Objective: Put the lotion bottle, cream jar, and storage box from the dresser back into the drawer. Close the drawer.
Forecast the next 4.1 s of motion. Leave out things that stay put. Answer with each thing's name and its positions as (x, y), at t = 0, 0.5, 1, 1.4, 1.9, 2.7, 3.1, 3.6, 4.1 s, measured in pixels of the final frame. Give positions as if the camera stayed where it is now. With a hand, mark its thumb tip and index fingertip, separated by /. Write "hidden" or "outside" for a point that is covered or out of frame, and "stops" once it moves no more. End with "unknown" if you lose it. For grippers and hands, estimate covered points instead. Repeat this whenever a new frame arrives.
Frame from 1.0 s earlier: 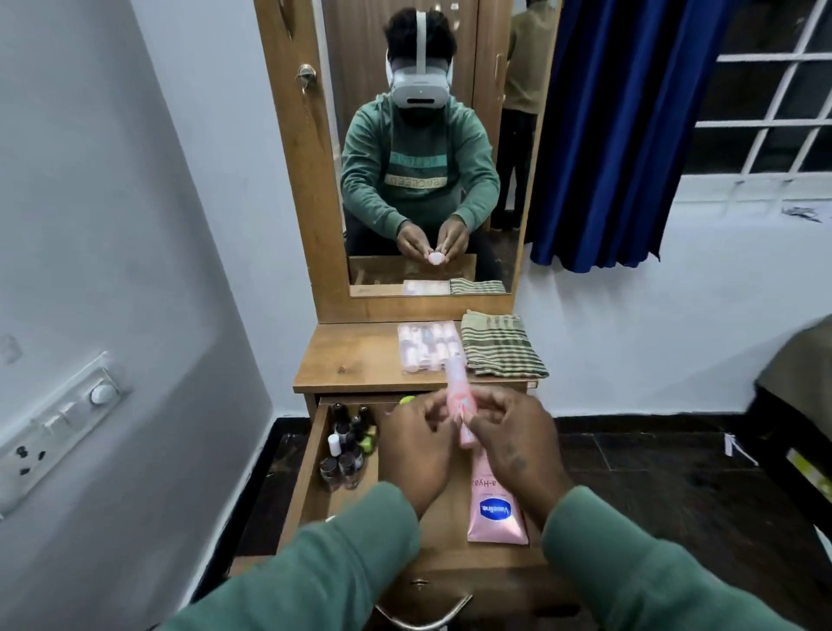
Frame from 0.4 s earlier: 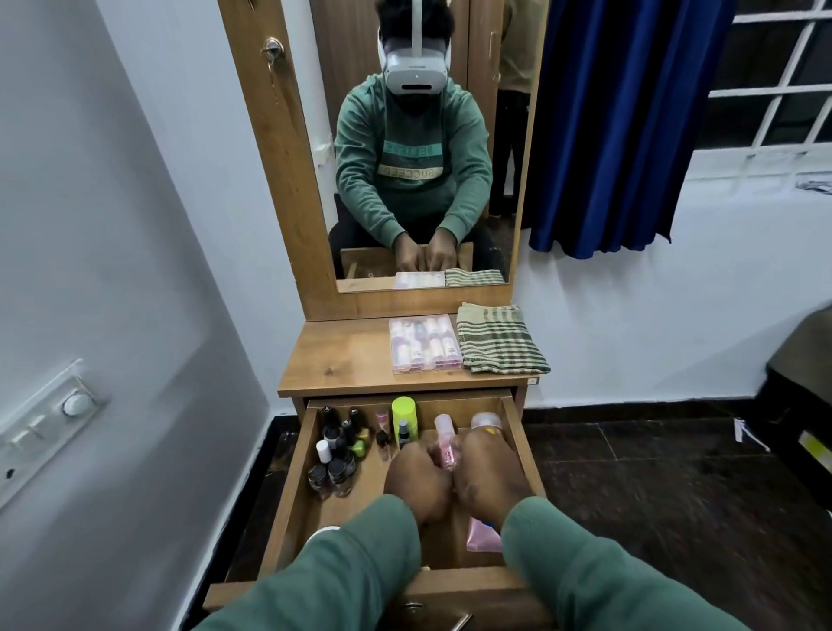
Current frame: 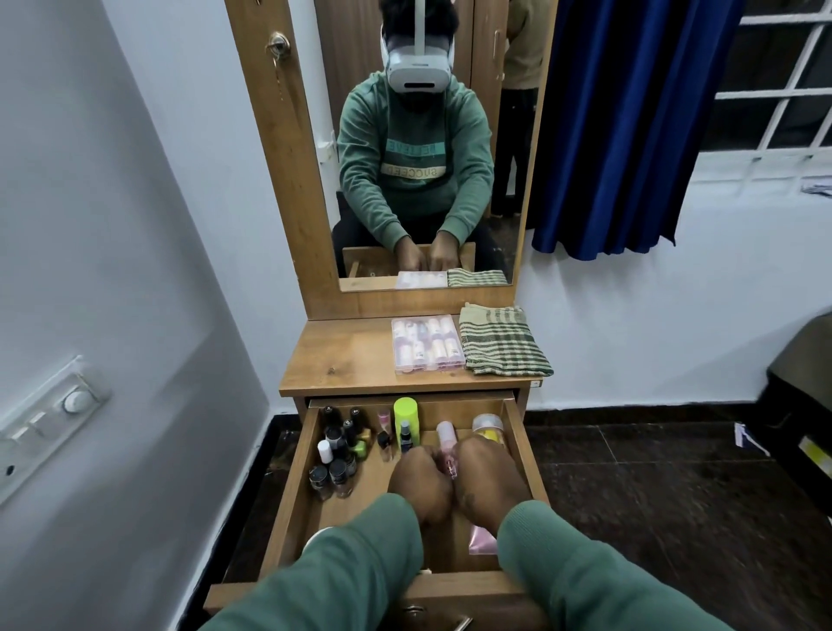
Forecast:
clear plastic storage box: (426, 342) (426, 342) (421, 346) (414, 373) (397, 493) (407, 519) (400, 513) stops
wooden drawer with metal handle: (399, 510) (399, 510) (399, 510) (399, 510) (399, 510) (399, 510) (399, 510) (415, 523) (413, 498)
left hand: (450, 487)/(464, 480) (401, 355)/(409, 344) (392, 357)/(387, 337) (373, 400)/(373, 359) (352, 530)/(370, 503) (382, 512)/(383, 505) outside outside outside
right hand: (458, 461)/(455, 450) (459, 342)/(452, 319) (448, 342)/(449, 333) (447, 378)/(444, 353) (427, 496)/(418, 470) (429, 506)/(424, 494) (434, 617)/(425, 616) outside (428, 625)/(422, 626)

